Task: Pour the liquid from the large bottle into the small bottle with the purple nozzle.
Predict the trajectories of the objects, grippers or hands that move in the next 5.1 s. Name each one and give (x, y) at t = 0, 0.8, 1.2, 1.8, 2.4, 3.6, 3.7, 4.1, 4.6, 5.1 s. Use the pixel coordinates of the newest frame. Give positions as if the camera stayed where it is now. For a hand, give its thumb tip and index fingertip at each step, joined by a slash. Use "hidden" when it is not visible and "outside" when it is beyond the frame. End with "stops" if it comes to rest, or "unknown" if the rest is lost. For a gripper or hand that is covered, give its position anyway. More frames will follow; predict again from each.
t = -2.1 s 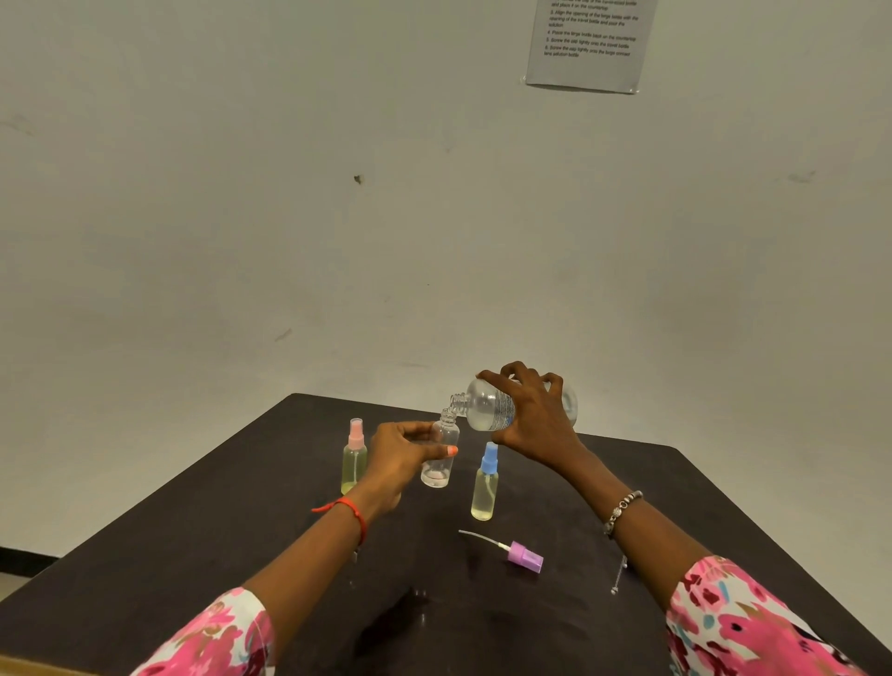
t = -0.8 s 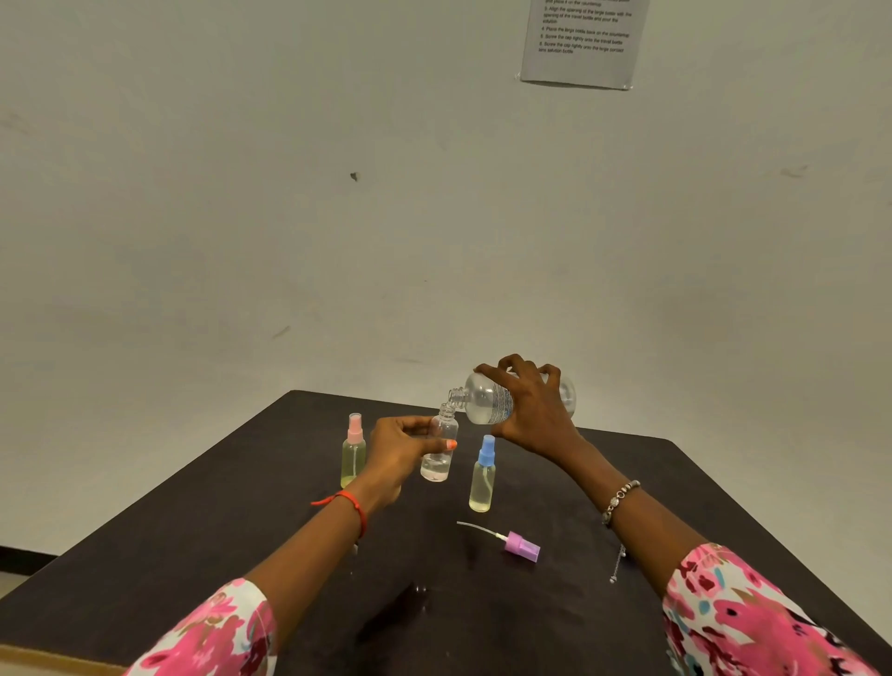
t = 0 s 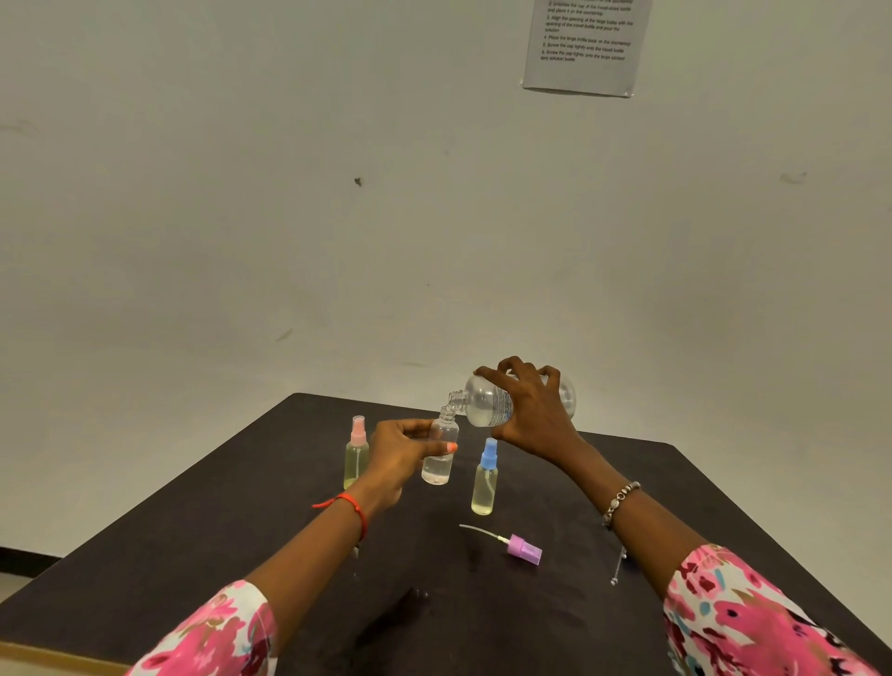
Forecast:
right hand: (486, 424)/(480, 371) (485, 424)/(477, 372) (485, 428)/(476, 374) (484, 428)/(478, 375) (486, 428)/(480, 374) (489, 429)/(482, 375) (489, 429)/(482, 376) (489, 429)/(483, 376) (489, 428)/(484, 375) (502, 418)/(521, 370)

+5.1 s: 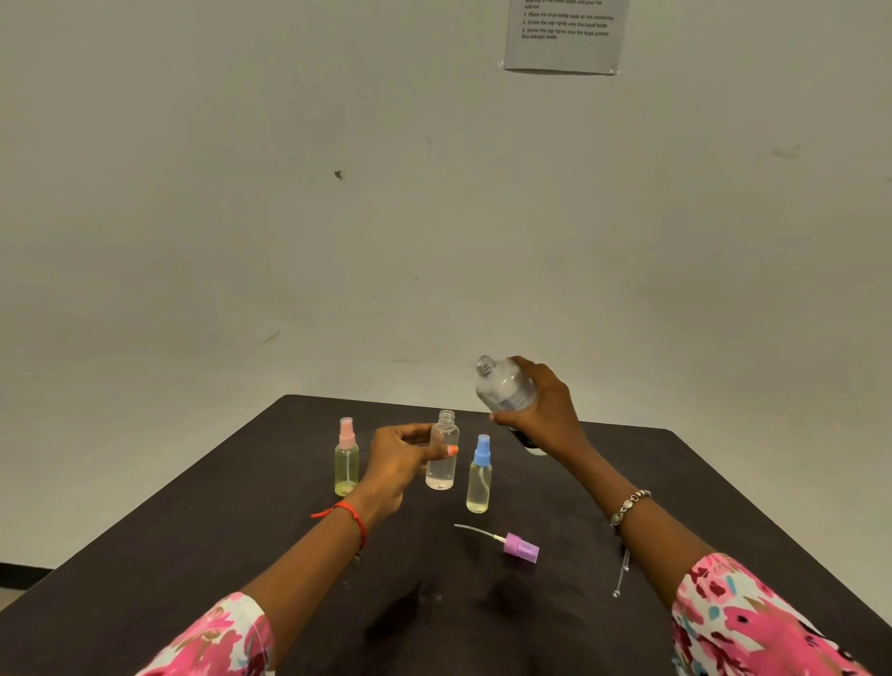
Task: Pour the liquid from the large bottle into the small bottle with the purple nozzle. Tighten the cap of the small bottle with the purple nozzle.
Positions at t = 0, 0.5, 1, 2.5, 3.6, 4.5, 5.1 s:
large clear bottle with blue label: (514, 404) (570, 464) stops
small clear bottle: (443, 453) (434, 458) (438, 455) (451, 456) (443, 456) (436, 449) (432, 438)
purple spray nozzle: (520, 548) (520, 548) (520, 548) (461, 404) (451, 404) (441, 399) (434, 393)
left hand: (453, 451)/(441, 428) (445, 455)/(431, 433) (448, 453)/(434, 432) (463, 448)/(448, 425) (453, 449)/(444, 426) (446, 442)/(434, 419) (442, 433)/(428, 412)
right hand: (493, 414)/(511, 363) (549, 458)/(583, 435) (517, 477)/(531, 463) (465, 411)/(443, 403) (439, 417)/(449, 408) (427, 410)/(446, 416) (420, 402)/(435, 409)

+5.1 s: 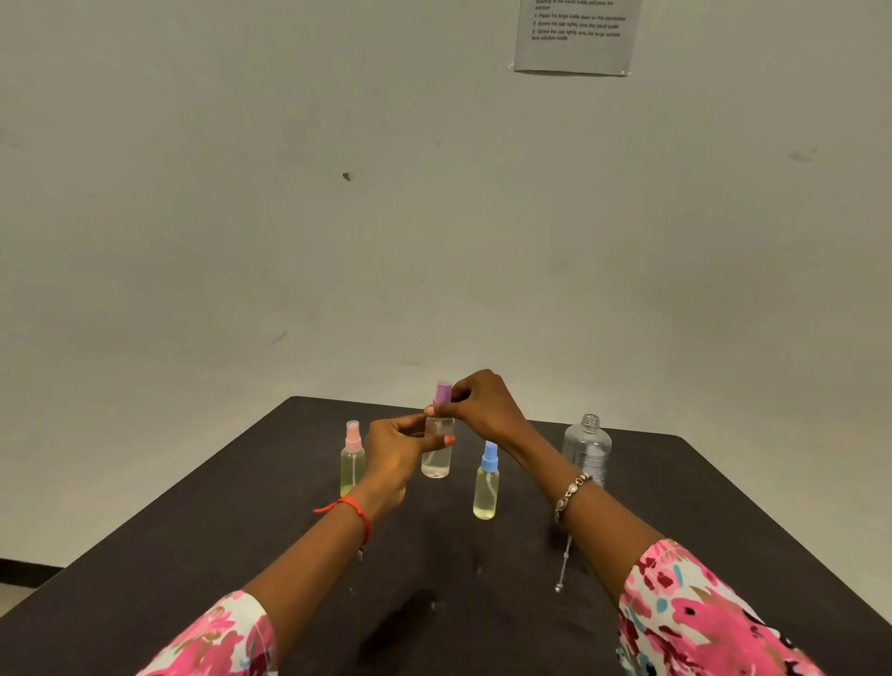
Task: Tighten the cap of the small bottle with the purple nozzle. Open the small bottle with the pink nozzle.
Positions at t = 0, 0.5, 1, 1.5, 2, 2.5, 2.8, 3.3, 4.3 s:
small clear bottle: (439, 443) (425, 442) (423, 452) stops
purple spray nozzle: (442, 397) (431, 405) (426, 418) stops
small yellowish bottle: (351, 473) (351, 473) (351, 473) (351, 473) (358, 477) (393, 468) (411, 477) (424, 481) (403, 483)
pink spray nozzle: (353, 435) (353, 435) (353, 435) (353, 435) (361, 433) (400, 420) (418, 427) (443, 436) (467, 411)
left hand: (450, 438)/(435, 416) (432, 479)/(401, 446) (420, 491)/(400, 467) (406, 487)/(401, 490) (372, 475)/(340, 452) (409, 462)/(395, 447) (418, 476)/(424, 461) (434, 485)/(432, 464) (421, 490)/(405, 467)
right hand: (427, 407)/(442, 413) (415, 416)/(430, 418) (412, 431)/(431, 424) (383, 408)/(404, 388) (355, 448)/(362, 441) (394, 436)/(408, 436) (418, 444)/(409, 442) (430, 453)/(441, 454) (466, 423)/(455, 413)

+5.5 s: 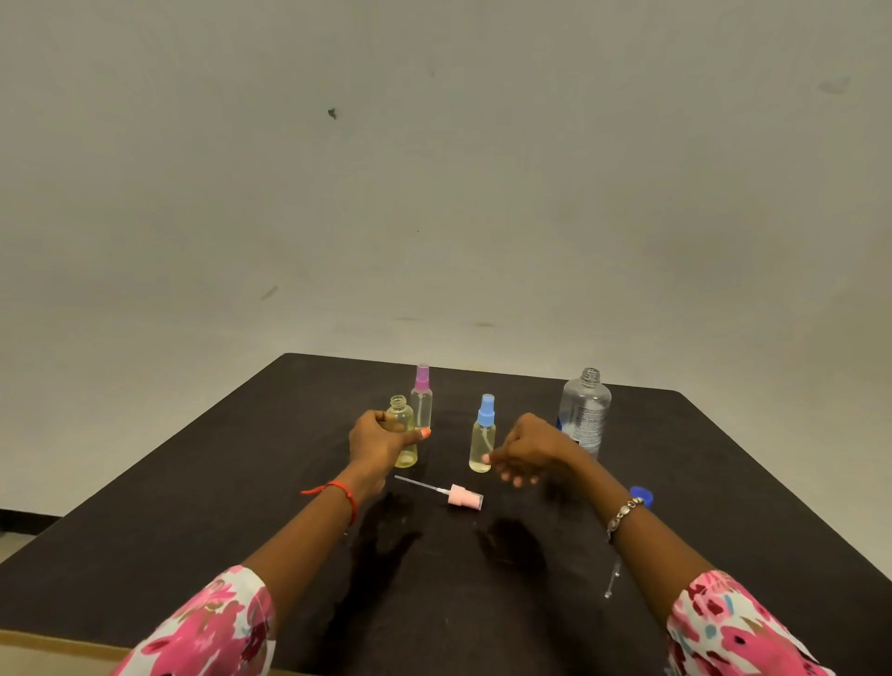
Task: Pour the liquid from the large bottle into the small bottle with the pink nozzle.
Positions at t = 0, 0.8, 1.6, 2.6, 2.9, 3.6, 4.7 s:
large clear bottle with blue label: (583, 421) (580, 424) (536, 340) (513, 338) (513, 338) (516, 341) (519, 342)
small yellowish bottle: (400, 433) (415, 434) (439, 404) (432, 391) (432, 392) (434, 396) (440, 399)
left hand: (425, 432)/(395, 416) (440, 432)/(409, 416) (459, 404)/(433, 383) (454, 393)/(431, 371) (453, 396)/(430, 372) (456, 401)/(430, 373) (464, 404)/(435, 379)
right hand: (489, 457)/(505, 469) (554, 417)/(593, 400) (501, 367)/(516, 308) (489, 366)/(482, 309) (490, 366)/(481, 309) (496, 369)/(482, 312) (503, 370)/(485, 314)

